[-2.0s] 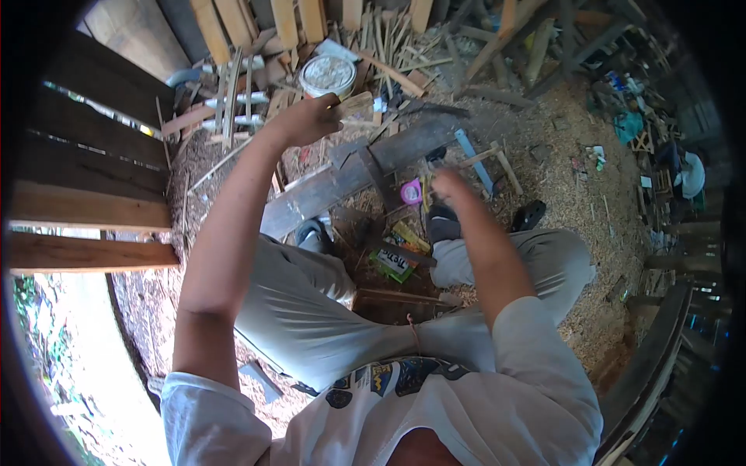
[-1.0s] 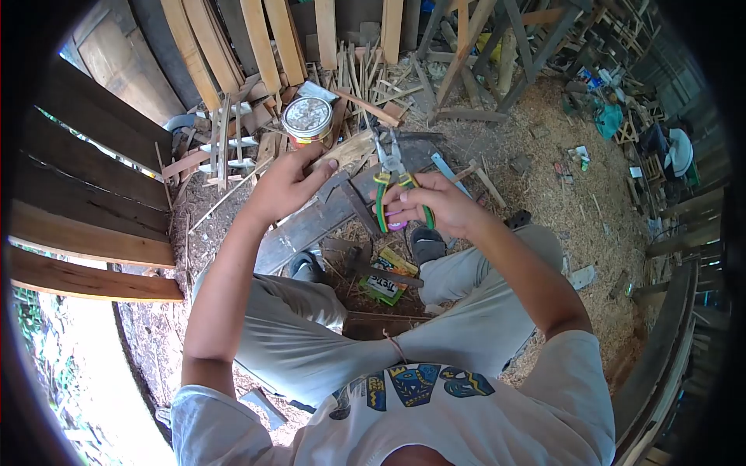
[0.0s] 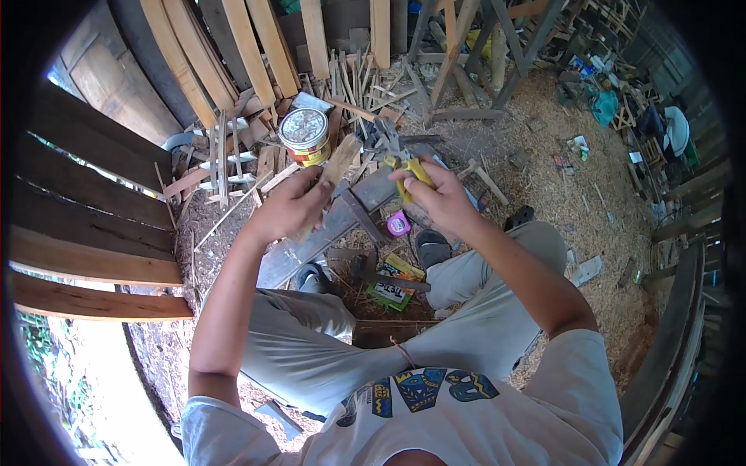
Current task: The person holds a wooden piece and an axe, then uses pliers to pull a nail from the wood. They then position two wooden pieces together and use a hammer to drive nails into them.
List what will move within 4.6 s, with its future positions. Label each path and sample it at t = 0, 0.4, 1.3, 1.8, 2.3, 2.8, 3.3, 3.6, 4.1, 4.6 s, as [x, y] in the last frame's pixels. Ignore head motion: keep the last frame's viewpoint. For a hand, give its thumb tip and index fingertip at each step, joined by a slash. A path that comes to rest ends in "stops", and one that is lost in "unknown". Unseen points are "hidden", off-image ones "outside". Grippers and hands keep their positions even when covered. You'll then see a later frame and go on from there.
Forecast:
short light wooden slat: [326, 182] [346, 199] [362, 206] [366, 233] [361, 221] [374, 211] [378, 219] [372, 222] [358, 213] [348, 199]
yellow and green handled pliers: [403, 161] [408, 153] [413, 169] [404, 226] [410, 226] [425, 226] [431, 236] [428, 244] [419, 227] [414, 206]
left hand: [332, 181]/[329, 185] [347, 181]/[355, 179] [375, 216]/[371, 194] [367, 252]/[356, 232] [354, 235]/[350, 219] [367, 223]/[366, 203] [372, 231]/[373, 209] [368, 237]/[368, 213] [360, 226]/[356, 196] [355, 213]/[350, 185]
right hand: [407, 182]/[396, 176] [419, 176]/[419, 158] [417, 180]/[426, 156] [408, 240]/[409, 235] [406, 242]/[408, 236] [421, 243]/[424, 232] [429, 254]/[437, 242] [434, 265]/[439, 251] [443, 259]/[435, 239] [457, 210]/[439, 207]

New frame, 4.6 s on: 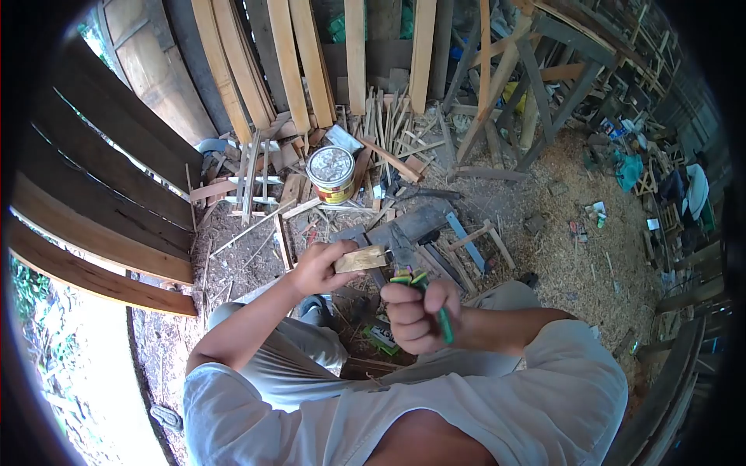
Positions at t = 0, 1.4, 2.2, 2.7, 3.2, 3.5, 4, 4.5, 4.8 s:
short light wooden slat: [354, 261] [324, 196] [282, 198] [314, 207] [324, 205] stops
yellow and green handled pliers: [411, 277] [407, 280] [409, 230] stops
left hand: [358, 275]/[358, 249] [315, 208]/[326, 206] [279, 207]/[276, 209] [310, 218]/[304, 213] [315, 214]/[312, 211] [311, 217]/[312, 214] [310, 209]/[310, 207] [312, 214]/[313, 212] [311, 215]/[312, 213]
right hand: [434, 306]/[423, 297] [382, 274]/[392, 278] [374, 264]/[375, 267] [350, 177]/[352, 181] [348, 162]/[350, 162] [347, 153]/[348, 153] [343, 165]/[342, 163] [334, 172]/[333, 171] [333, 172]/[333, 172]

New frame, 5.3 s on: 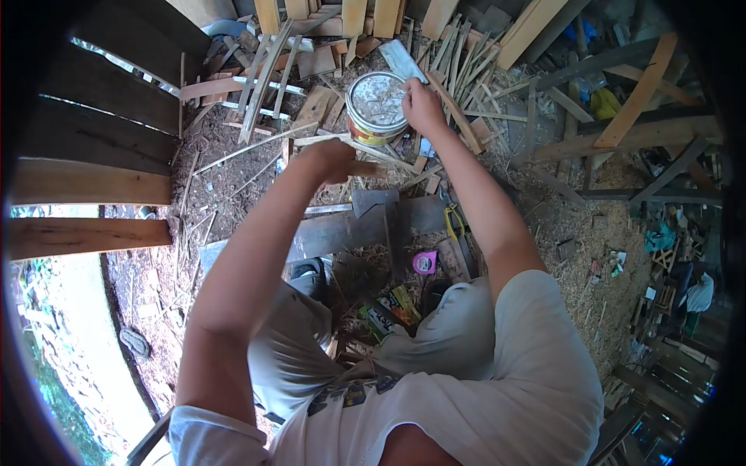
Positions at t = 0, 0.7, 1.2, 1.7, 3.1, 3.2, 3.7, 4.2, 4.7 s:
short light wooden slat: [359, 169] [347, 227] [357, 223] stops
dark ball-peen hammer: [381, 311] [381, 311] [381, 311] [381, 311] [425, 258] [424, 258] [421, 256] stops
left hand: [340, 176]/[343, 164] [340, 238]/[338, 223] [358, 232]/[359, 220] [352, 228]/[352, 220] [359, 225]/[358, 220] [358, 225]/[358, 222] [363, 226]/[363, 222] stops
right hand: [405, 94]/[405, 84] [402, 218]/[403, 212] [375, 222]/[376, 218] [370, 273]/[370, 262] [417, 265]/[418, 259] [417, 265]/[418, 259] [415, 261]/[416, 256] stops

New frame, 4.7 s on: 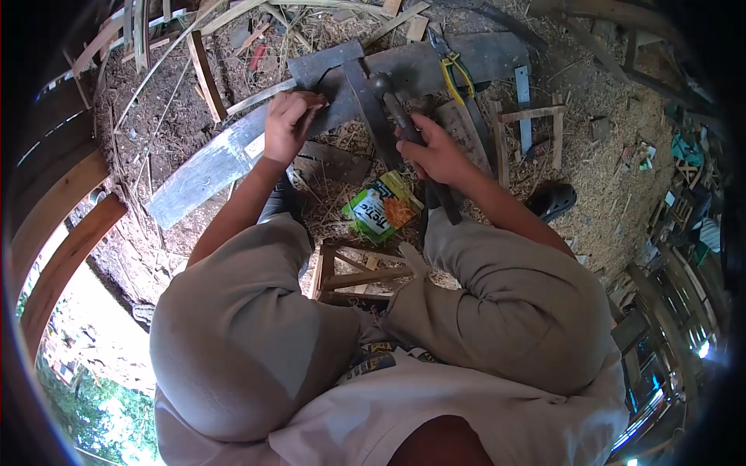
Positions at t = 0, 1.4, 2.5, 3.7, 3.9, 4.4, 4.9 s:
short light wooden slat: [308, 111] [293, 115] [295, 113] [214, 165] [211, 167] [226, 157] [226, 157]
dark ball-peen hammer: [407, 127] [357, 135] [360, 128] [285, 154] [222, 168] [230, 174] [231, 180]
left hand: [316, 104]/[316, 101] [311, 112]/[320, 99] [312, 112]/[319, 97] [239, 140]/[225, 128] [235, 150]/[219, 131] [208, 121]/[200, 120] [209, 124]/[203, 121]
right hand: [397, 144]/[397, 130] [359, 149]/[373, 143] [361, 143]/[372, 138] [341, 141]/[355, 136] [274, 148]/[289, 162] [269, 152]/[278, 166] [266, 164]/[273, 170]

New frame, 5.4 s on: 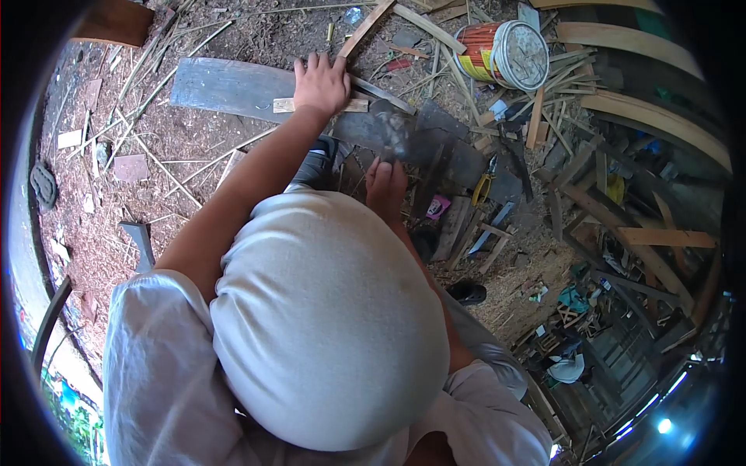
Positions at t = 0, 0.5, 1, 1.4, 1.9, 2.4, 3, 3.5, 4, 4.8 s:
dark ball-peen hammer: [388, 151] [384, 154] [375, 141] [373, 141] [374, 143] [384, 160] [387, 156] [391, 141] [412, 139] [392, 160]
right hand: [381, 158]/[372, 162] [376, 159]/[373, 164] [371, 149]/[365, 160] [370, 147]/[363, 157] [368, 152]/[362, 158] [383, 170]/[407, 163] [391, 164]/[413, 151] [392, 149]/[416, 139] [413, 142]/[396, 162] [403, 160]/[375, 177]

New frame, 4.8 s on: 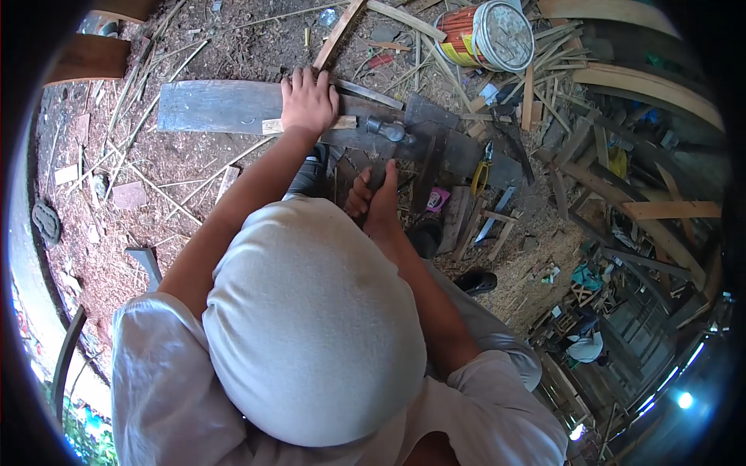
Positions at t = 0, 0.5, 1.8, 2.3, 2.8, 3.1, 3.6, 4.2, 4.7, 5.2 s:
dark ball-peen hammer: [382, 158] [369, 162] [363, 167] [366, 157] [375, 167] [378, 168] [364, 153] [362, 154] [366, 162] [380, 150]
right hand: [394, 158]/[367, 177] [381, 161]/[353, 181] [358, 172]/[355, 181] [362, 164]/[357, 179] [356, 179]/[363, 184] [369, 171]/[362, 185] [359, 160]/[356, 170] [359, 161]/[357, 174] [359, 166]/[357, 178] [379, 155]/[365, 176]

